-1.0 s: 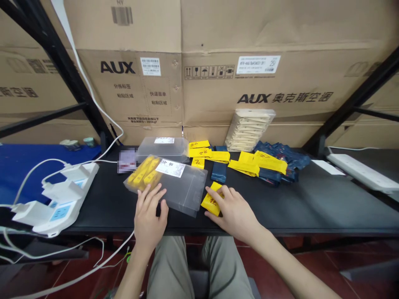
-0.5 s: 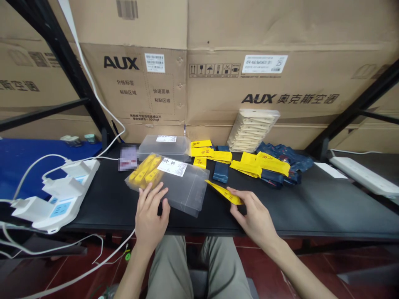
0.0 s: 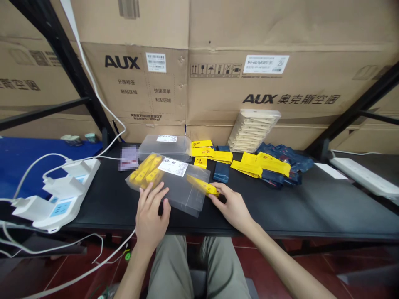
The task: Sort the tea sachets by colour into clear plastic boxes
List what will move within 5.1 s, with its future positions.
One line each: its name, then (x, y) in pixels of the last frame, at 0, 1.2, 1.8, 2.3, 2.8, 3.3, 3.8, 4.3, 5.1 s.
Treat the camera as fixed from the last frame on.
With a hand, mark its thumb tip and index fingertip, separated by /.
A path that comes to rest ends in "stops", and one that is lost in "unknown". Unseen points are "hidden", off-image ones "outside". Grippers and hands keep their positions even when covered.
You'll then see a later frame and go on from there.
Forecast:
yellow tea sachet: (203, 186) (187, 184) (187, 186) (184, 184) (177, 172) (168, 174) (160, 176) stops
right hand: (212, 195)/(210, 187) (195, 189)/(195, 182) (197, 186)/(195, 177) (190, 186)/(190, 177) (186, 172)/(194, 172) (181, 177)/(182, 175) (173, 184)/(168, 170) (168, 183)/(165, 169) (164, 191)/(160, 180)

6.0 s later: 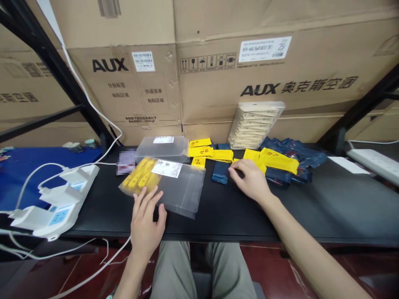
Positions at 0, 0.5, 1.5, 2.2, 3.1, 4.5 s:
yellow tea sachet: (247, 167) (247, 166) (240, 173) (190, 195) (172, 188) (154, 184)
right hand: (230, 170)/(229, 171) (251, 172)/(253, 165) (246, 176)/(248, 168) (196, 195)/(195, 191) (170, 204)/(170, 181) (160, 205)/(160, 195)

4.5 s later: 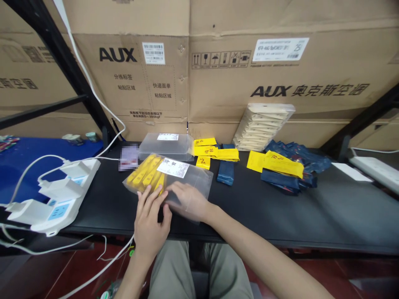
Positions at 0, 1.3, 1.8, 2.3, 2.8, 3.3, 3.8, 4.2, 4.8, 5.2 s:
yellow tea sachet: (256, 161) (256, 161) (256, 161) (256, 161) (256, 161) (252, 160) (259, 157) (252, 166) (210, 204) (201, 199)
right hand: (166, 204)/(166, 194) (168, 206)/(166, 202) (167, 205)/(167, 200) (177, 201)/(171, 197) (240, 164)/(238, 161) (241, 163)/(251, 154) (257, 163)/(262, 150) (257, 162)/(254, 154) (210, 201)/(204, 188) (204, 195)/(204, 187)

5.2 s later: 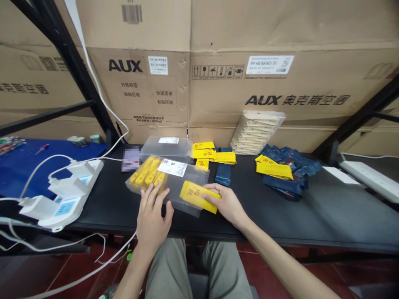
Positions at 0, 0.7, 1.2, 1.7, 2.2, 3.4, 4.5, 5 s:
yellow tea sachet: (199, 197) (182, 193) (179, 181) (171, 182) (166, 179) stops
yellow tea sachet: (274, 165) (274, 165) (274, 165) (274, 165) (274, 165) (274, 165) (246, 175) (234, 195)
right hand: (202, 194)/(202, 187) (182, 205)/(182, 188) (179, 186)/(179, 177) (178, 180)/(172, 180) (169, 196)/(163, 186) (230, 171)/(223, 170) (245, 165)/(252, 154) (224, 187)/(221, 174)

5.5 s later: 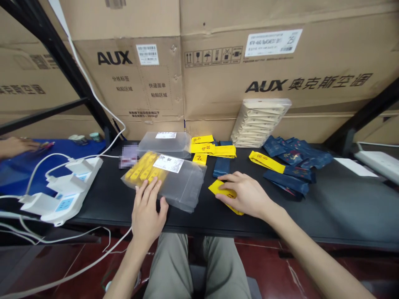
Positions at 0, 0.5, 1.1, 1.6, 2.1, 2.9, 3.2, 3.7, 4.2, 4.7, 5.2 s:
yellow tea sachet: (225, 196) (214, 197) (182, 189) (184, 180) (180, 185) (181, 179) (178, 185) (181, 182) (167, 179) (160, 176) (160, 176)
right hand: (217, 196)/(220, 192) (219, 203)/(209, 194) (188, 199)/(181, 185) (183, 187)/(185, 176) (187, 194)/(184, 185) (189, 189)/(187, 182) (184, 200)/(184, 182) (182, 193)/(181, 176) (163, 196)/(168, 175) (166, 197)/(162, 180) (198, 182)/(198, 187)

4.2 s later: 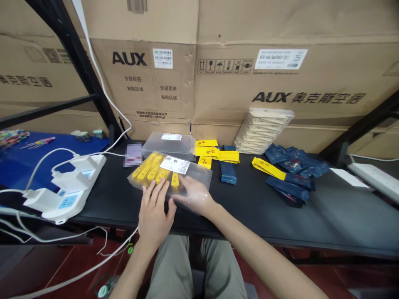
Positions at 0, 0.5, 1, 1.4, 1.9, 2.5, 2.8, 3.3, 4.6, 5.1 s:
yellow tea sachet: (269, 168) (269, 168) (269, 168) (259, 163) (256, 163) (218, 197) (208, 191) (200, 192) (189, 190) (192, 193)
right hand: (170, 197)/(175, 176) (174, 198)/(170, 181) (206, 185)/(205, 190) (252, 163)/(259, 157) (250, 166)/(257, 154) (217, 205)/(208, 188) (206, 200)/(201, 189) (197, 202)/(188, 190) (184, 191)/(185, 185) (198, 188)/(190, 180)

